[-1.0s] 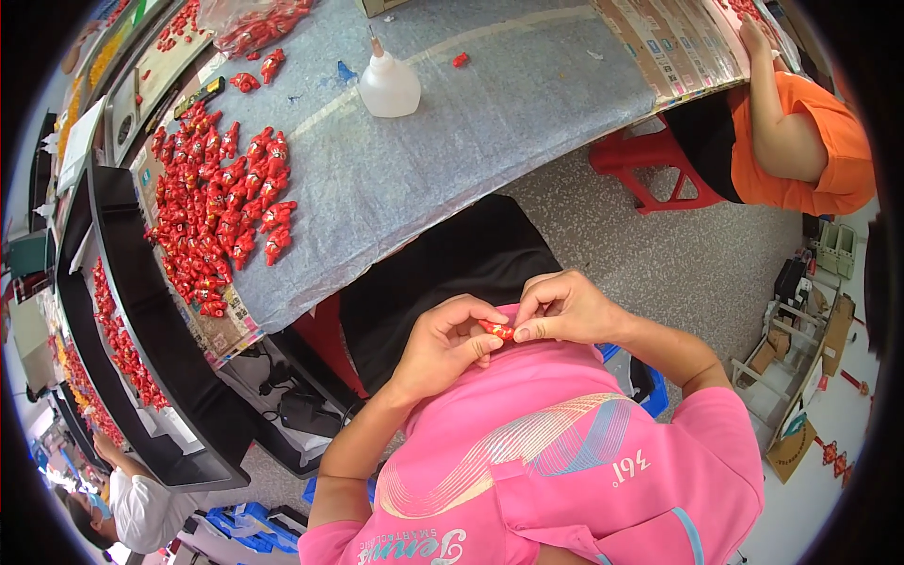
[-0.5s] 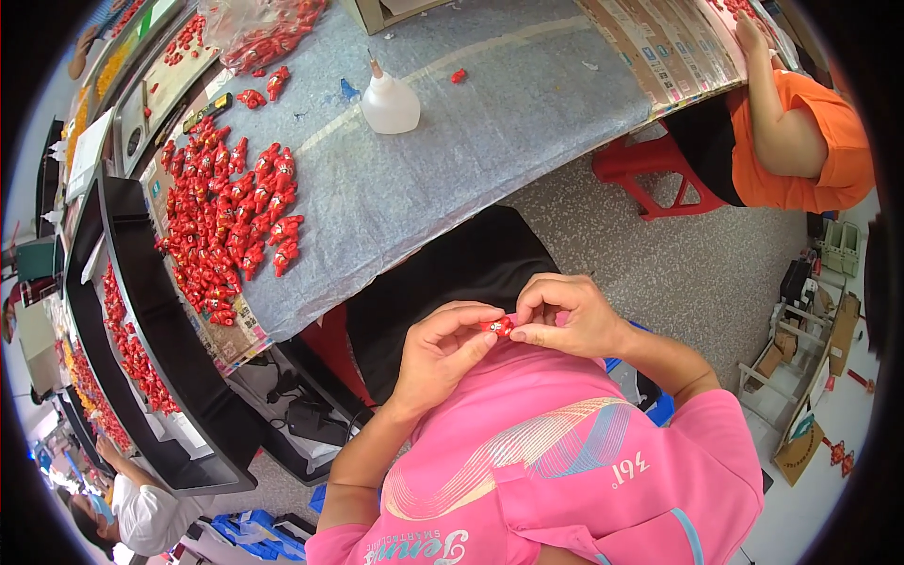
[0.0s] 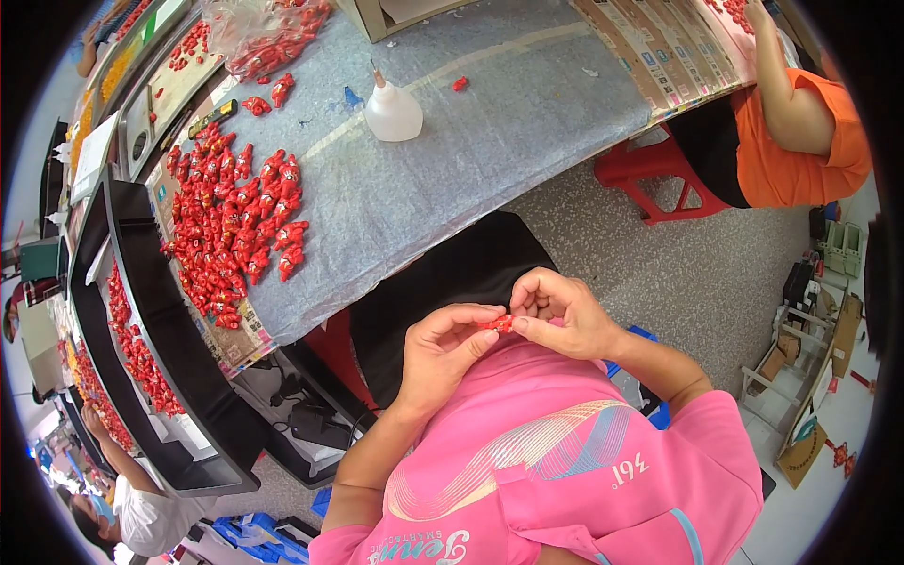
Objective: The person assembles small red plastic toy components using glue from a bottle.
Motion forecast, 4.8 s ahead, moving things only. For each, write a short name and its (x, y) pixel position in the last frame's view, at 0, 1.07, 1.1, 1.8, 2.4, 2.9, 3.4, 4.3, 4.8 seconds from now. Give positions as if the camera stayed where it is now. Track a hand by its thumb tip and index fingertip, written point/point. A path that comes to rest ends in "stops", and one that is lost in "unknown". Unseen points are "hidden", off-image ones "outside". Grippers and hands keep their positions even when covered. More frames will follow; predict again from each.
small red plastic toy figure: (499, 323) (500, 317) (499, 316) (498, 312) (478, 297) (464, 286) (462, 289) stops
left hand: (494, 336)/(495, 314) (488, 327)/(487, 310) (488, 327)/(487, 310) (495, 330)/(484, 307) (487, 316)/(471, 282) (475, 302)/(455, 274) (473, 299)/(452, 281) (464, 300)/(452, 268) (458, 303)/(452, 271)
right hand: (517, 326)/(517, 307) (524, 326)/(525, 321) (524, 325)/(525, 319) (515, 314)/(521, 303) (496, 298)/(498, 289) (480, 287)/(482, 277) (481, 283)/(479, 274) (480, 279)/(476, 272) (486, 299)/(482, 284)

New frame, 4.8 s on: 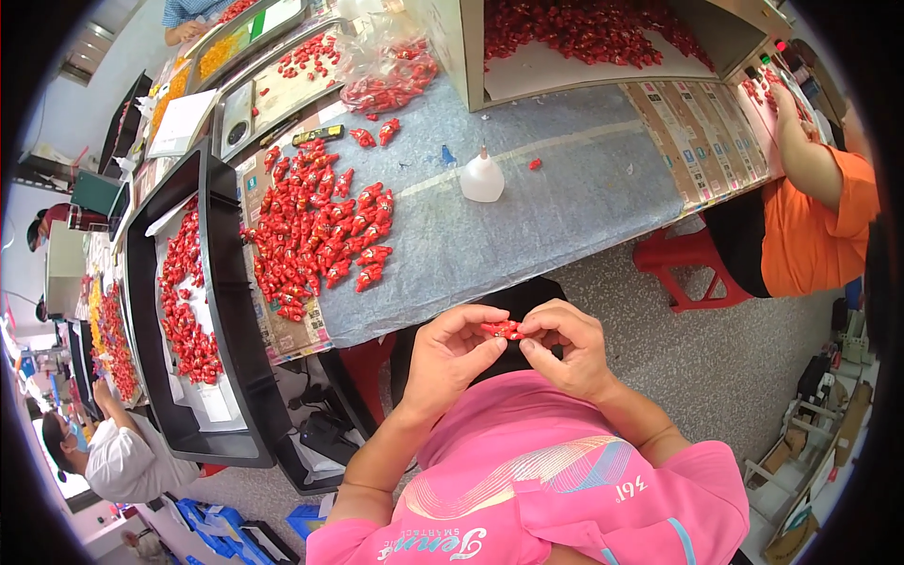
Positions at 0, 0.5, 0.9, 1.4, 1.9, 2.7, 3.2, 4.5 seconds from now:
small red plastic toy figure: (503, 329) (505, 322) (509, 323) (514, 332) (521, 336) (520, 339) (522, 345) (499, 328)
left hand: (502, 342)/(503, 314) (505, 335)/(506, 302) (510, 332)/(511, 305) (507, 331)/(512, 313) (510, 336)/(514, 324) (510, 335)/(515, 329) (511, 341)/(513, 338) (503, 338)/(510, 318)

